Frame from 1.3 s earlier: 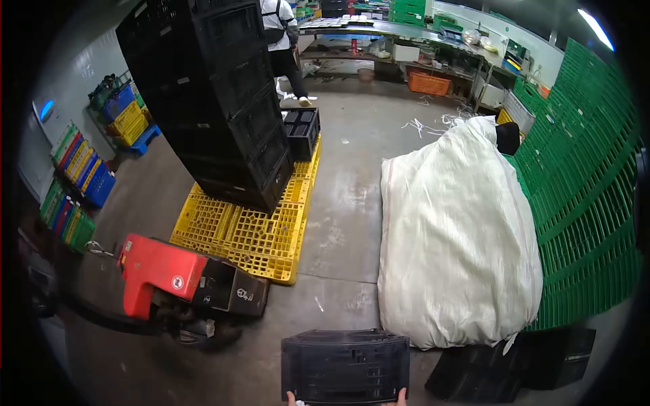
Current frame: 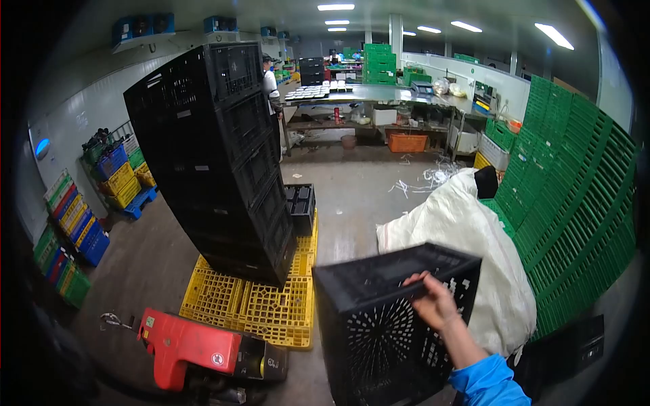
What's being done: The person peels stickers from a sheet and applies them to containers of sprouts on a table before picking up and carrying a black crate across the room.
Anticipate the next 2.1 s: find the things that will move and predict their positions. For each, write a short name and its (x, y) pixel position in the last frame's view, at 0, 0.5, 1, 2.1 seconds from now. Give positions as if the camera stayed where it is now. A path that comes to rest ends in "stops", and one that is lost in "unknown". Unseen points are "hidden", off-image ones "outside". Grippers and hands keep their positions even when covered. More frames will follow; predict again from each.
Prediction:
black plastic crate: hidden hidden (393, 108) (345, 68)

